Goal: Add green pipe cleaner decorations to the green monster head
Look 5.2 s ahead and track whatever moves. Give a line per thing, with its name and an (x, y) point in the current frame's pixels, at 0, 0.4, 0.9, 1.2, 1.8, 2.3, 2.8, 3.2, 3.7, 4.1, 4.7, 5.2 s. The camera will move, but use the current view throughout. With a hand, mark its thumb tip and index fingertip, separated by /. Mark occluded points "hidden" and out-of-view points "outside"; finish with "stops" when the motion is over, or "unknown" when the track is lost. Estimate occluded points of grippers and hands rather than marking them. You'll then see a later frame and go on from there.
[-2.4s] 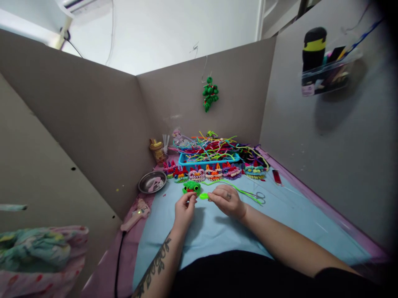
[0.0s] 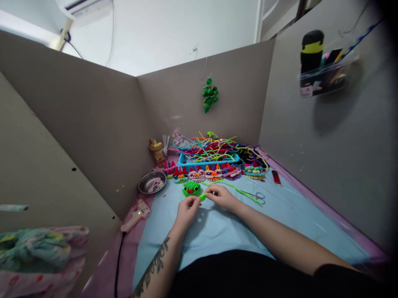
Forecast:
left hand: (200, 199)/(201, 204) (200, 200)/(202, 199) (199, 198)/(199, 196) (201, 202)/(202, 202) (202, 203)/(202, 206) stops
right hand: (206, 195)/(205, 197) (207, 198)/(201, 197) (204, 195)/(205, 198) (206, 195)/(206, 198) (205, 195)/(204, 198) (205, 195)/(204, 200) (204, 195)/(204, 199) (204, 189)/(201, 191) (203, 195)/(203, 198) (202, 193)/(200, 193) (204, 192)/(204, 196) (204, 194)/(204, 198)

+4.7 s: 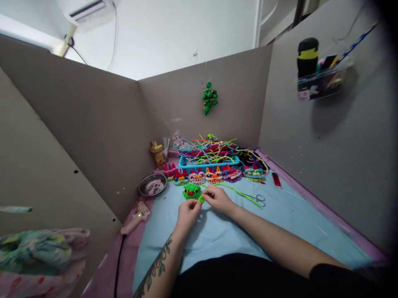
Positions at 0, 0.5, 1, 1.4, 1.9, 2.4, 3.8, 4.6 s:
small folded green pipe cleaner piece: (201, 199) (201, 201) (199, 197) (199, 199) (200, 199) (202, 201) (195, 186) (186, 189)
left hand: (201, 202)/(201, 208) (201, 204)/(200, 210) (199, 201)/(199, 207) (200, 203)/(197, 208) (200, 203)/(198, 208) (201, 204)/(200, 210) (183, 201)/(183, 183) (183, 197)/(184, 192)
right hand: (204, 195)/(204, 199) (204, 197)/(204, 201) (204, 192)/(201, 192) (204, 198)/(198, 193) (204, 198)/(198, 194) (203, 196)/(203, 200) (199, 181)/(196, 183) (188, 185)/(185, 187)

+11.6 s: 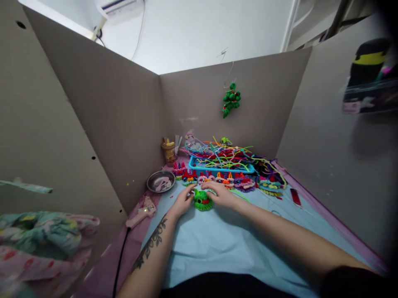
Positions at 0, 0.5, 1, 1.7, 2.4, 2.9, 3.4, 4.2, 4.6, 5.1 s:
long lime green pipe cleaner: (244, 198) (244, 198) (244, 198) (244, 198) (248, 180) (199, 182) (186, 184) (193, 178) (210, 160) (231, 168)
green monster head: (203, 200) (203, 201) (215, 196) stops
left hand: (193, 196)/(197, 186) (192, 198)/(199, 193) (193, 198)/(195, 188) (188, 189)/(189, 187) (193, 186)/(194, 186) (203, 185)/(203, 186) (212, 194)/(213, 193) (207, 189)/(206, 195) (213, 193)/(213, 194) (218, 200)/(219, 206)
right hand: (208, 192)/(201, 189) (209, 196)/(203, 195) (216, 192)/(209, 190) (238, 182)/(239, 184) (240, 180)/(242, 184) (220, 198)/(219, 197) (218, 198)/(217, 199) (218, 202)/(213, 200) (219, 198)/(217, 201) (218, 195)/(219, 199)

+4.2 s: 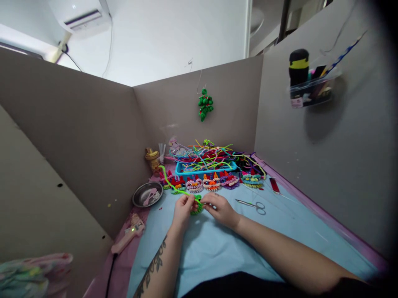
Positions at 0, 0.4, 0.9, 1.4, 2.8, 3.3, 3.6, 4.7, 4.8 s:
long lime green pipe cleaner: (174, 188) (188, 167) (209, 172) (200, 174) (208, 168) (211, 169) (210, 169) (213, 170) (213, 171)
left hand: (193, 195)/(194, 201) (198, 198)/(200, 199) (205, 204)/(207, 210) (206, 208)/(208, 215) (207, 207)/(206, 212) (207, 209)/(208, 213) (207, 210)/(208, 213) (207, 210)/(211, 216) (208, 212)/(210, 218)
right hand: (204, 206)/(200, 205) (205, 203)/(204, 206) (205, 199)/(206, 203) (204, 200)/(205, 203) (203, 197)/(209, 203) (204, 199)/(208, 203) (205, 199)/(207, 203) stops

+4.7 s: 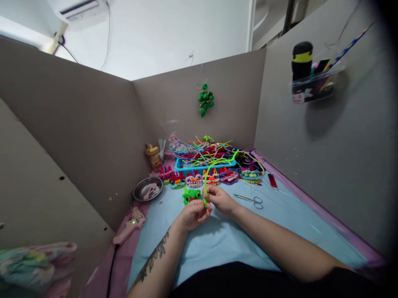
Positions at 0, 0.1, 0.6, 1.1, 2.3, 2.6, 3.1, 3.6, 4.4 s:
long lime green pipe cleaner: (212, 165) (212, 166) (211, 163) (212, 163) (232, 210) (214, 223) (209, 225) (208, 226) (208, 229)
left hand: (205, 204)/(210, 210) (207, 206)/(209, 211) (205, 199)/(207, 206) (204, 198)/(204, 202) (199, 193)/(199, 197) (196, 192)/(197, 192) (195, 192)/(195, 194) (200, 195)/(200, 197) (200, 198)/(203, 197)
right hand: (205, 195)/(206, 198) (205, 195)/(206, 199) (204, 191)/(209, 195) (205, 193)/(205, 196) (203, 197)/(202, 197) (201, 201)/(196, 198) (205, 191)/(206, 191) (203, 196)/(205, 197) (204, 197)/(204, 198)

